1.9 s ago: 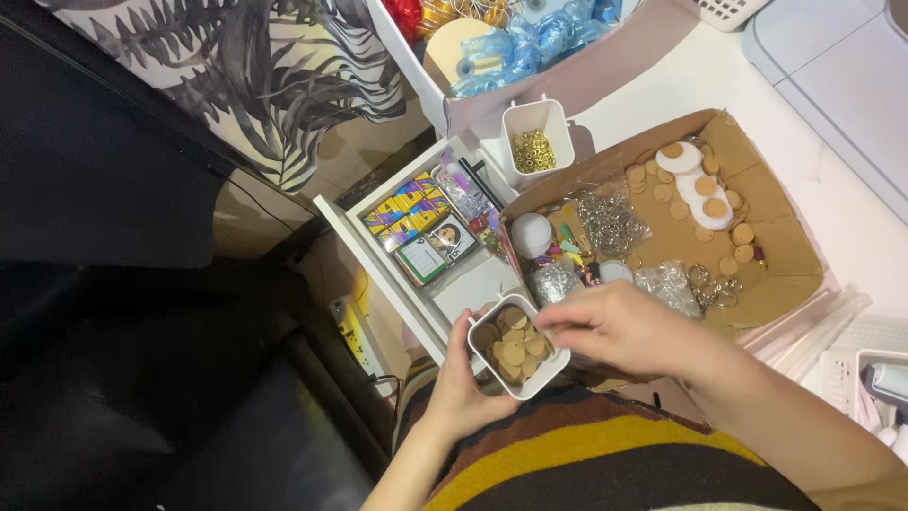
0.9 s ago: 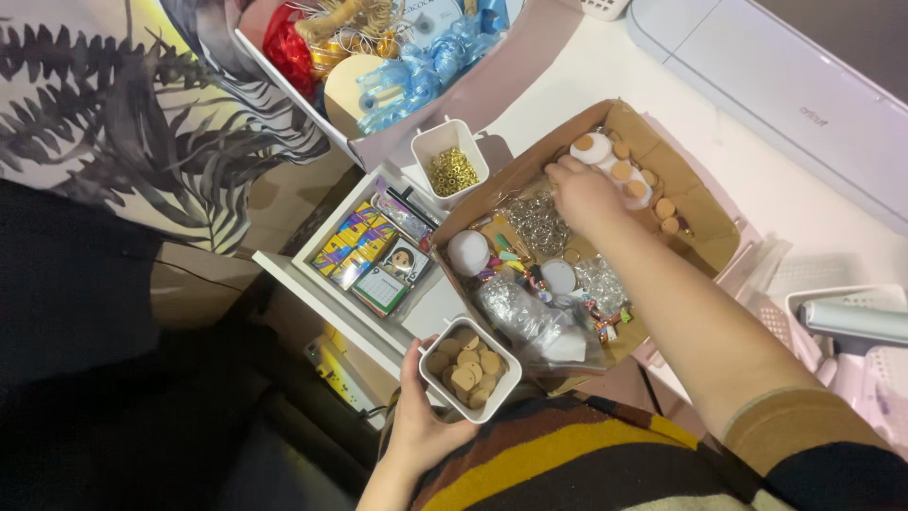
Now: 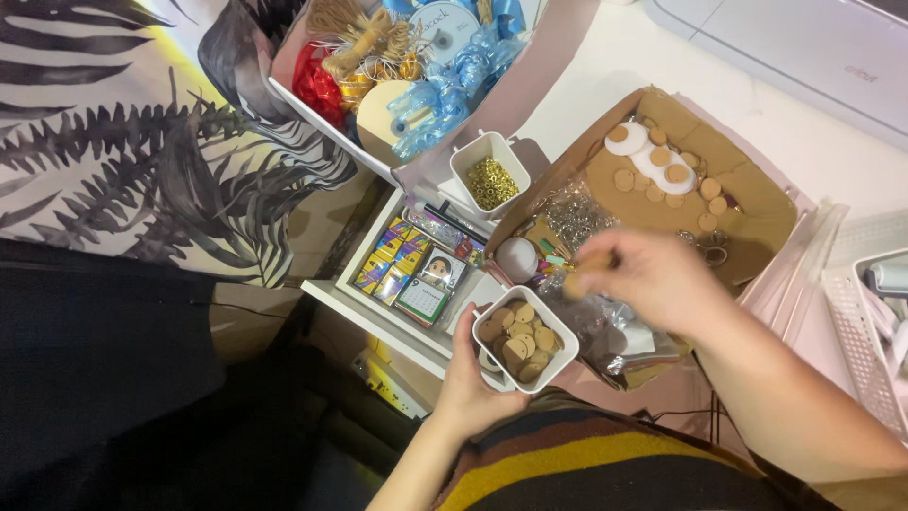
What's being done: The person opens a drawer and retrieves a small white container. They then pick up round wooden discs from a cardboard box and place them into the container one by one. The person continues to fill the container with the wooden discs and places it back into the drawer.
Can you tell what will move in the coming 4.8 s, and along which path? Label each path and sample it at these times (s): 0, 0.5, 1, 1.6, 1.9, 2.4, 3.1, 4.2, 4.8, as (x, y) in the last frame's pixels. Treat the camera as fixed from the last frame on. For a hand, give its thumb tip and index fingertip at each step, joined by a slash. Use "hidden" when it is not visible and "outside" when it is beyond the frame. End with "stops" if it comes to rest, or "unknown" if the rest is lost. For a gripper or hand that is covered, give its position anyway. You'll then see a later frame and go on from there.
small white container of wooden discs: (525, 339) (520, 354) (524, 349) (538, 348) (544, 348) (554, 345) (546, 343) (557, 338) (554, 341)
left hand: (528, 392)/(474, 305) (522, 407)/(474, 311) (526, 399)/(473, 309) (543, 397)/(486, 309) (551, 397)/(500, 305) (554, 392)/(514, 299) (550, 389)/(507, 300) (556, 391)/(516, 293) (553, 392)/(514, 295)
right hand: (575, 281)/(571, 261) (529, 355)/(516, 302) (683, 202)/(710, 164) (702, 210)/(697, 188) (690, 199)/(685, 199) (588, 341)/(560, 309) (690, 206)/(702, 200) (614, 305)/(601, 284) (586, 321)/(571, 295)

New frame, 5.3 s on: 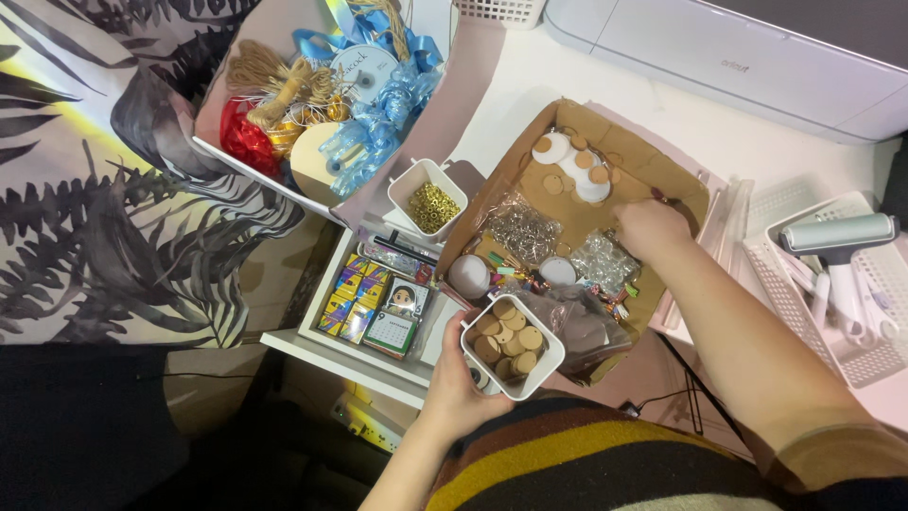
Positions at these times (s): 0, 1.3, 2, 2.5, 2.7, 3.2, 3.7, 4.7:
right hand: (632, 229)/(625, 233) (607, 188)/(606, 176) (614, 189)/(619, 190) (628, 183)/(593, 152) (614, 185)/(614, 173) (599, 222)/(587, 216) (531, 322)/(506, 327) (595, 187)/(608, 183)

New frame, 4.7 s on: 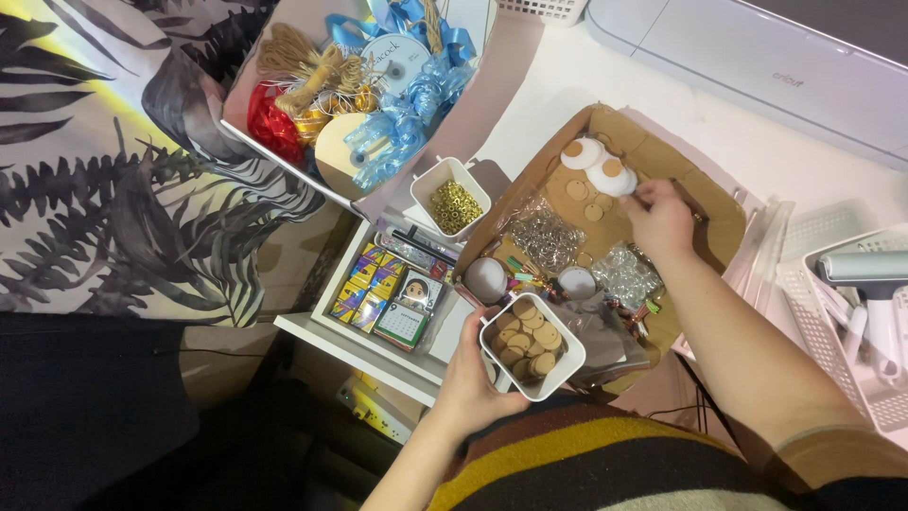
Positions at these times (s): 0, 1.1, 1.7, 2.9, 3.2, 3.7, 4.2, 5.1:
right hand: (624, 196)/(638, 193) (596, 206)/(615, 194) (586, 216)/(596, 199) (603, 219)/(565, 188) (608, 229)/(589, 211) (544, 305)/(528, 304) (703, 236)/(694, 241) (631, 208)/(643, 210)

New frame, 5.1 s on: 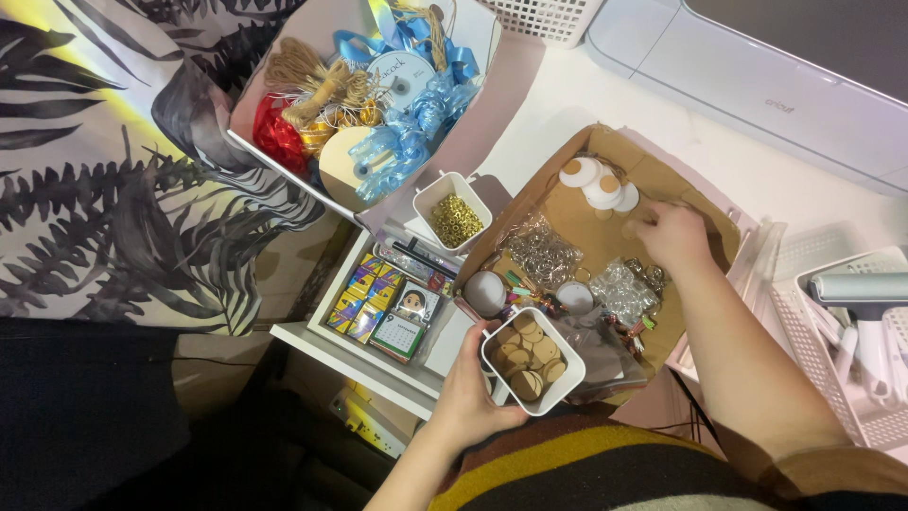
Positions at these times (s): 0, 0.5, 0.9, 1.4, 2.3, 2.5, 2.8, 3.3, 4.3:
right hand: (630, 225)/(641, 227) (625, 240)/(633, 225) (631, 245)/(623, 243) (576, 315)/(558, 291) (608, 233)/(610, 212) (606, 239)/(600, 232) (611, 236)/(609, 218) (586, 241)/(596, 241) (608, 188)/(607, 183)

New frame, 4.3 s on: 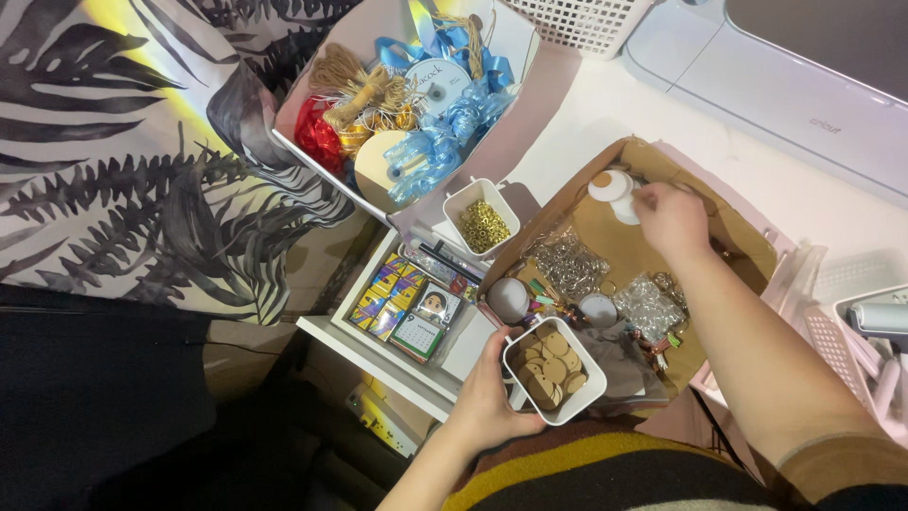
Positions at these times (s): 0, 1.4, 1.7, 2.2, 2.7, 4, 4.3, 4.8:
bunch of large white discs: (621, 196) (651, 242) stops
round wooden disc: (602, 179) (607, 252) hidden hidden hidden hidden hidden hidden
right hand: (638, 201)/(638, 197) (611, 258)/(605, 234) (586, 277)/(574, 257) (629, 204)/(642, 186) (589, 195)/(608, 178) (585, 307)/(565, 302) (618, 264)/(608, 256) (636, 235)/(635, 224)

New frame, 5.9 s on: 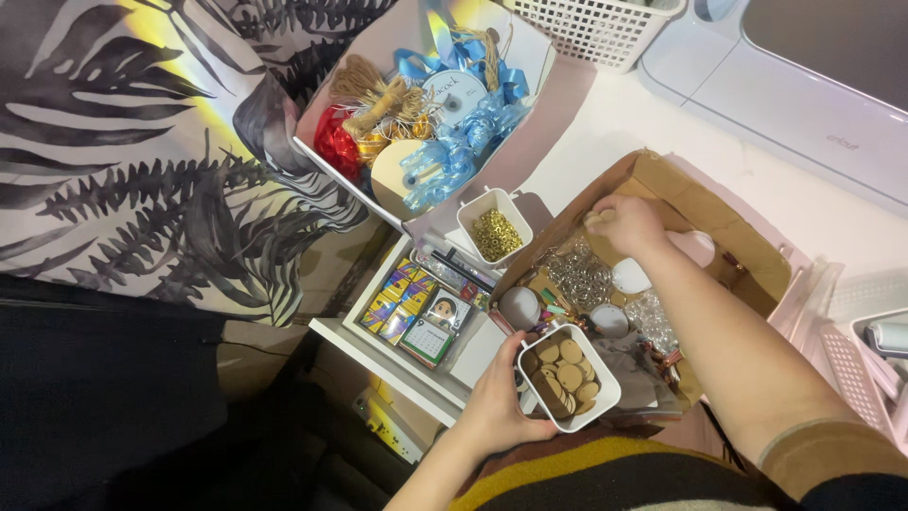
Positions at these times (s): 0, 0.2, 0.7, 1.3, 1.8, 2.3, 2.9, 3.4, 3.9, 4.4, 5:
small white container of wooden discs: (567, 378) (568, 377) (567, 376) (568, 375) (570, 375) (569, 373) (569, 373) (571, 374) (600, 210) (549, 156) (547, 175)
round wooden disc: (596, 220) (590, 223) (577, 232) (577, 280) (577, 340) hidden hidden hidden hidden hidden hidden
left hand: (556, 428)/(522, 334) (555, 427)/(521, 334) (554, 427)/(521, 334) (557, 427)/(521, 333) (558, 428)/(525, 332) (560, 427)/(522, 331) (560, 426)/(524, 330) (565, 425)/(524, 332) (554, 417)/(505, 342) (537, 415)/(516, 356) (541, 407)/(527, 355)
right hand: (589, 227)/(593, 217) (584, 229)/(589, 214) (567, 240)/(579, 218) (568, 239)/(581, 247) (561, 321)/(567, 326) (568, 231)/(574, 220) (593, 273)/(594, 272) (592, 354)/(587, 357) (641, 188)/(650, 196) (587, 138)/(593, 156) (584, 311)/(583, 295)

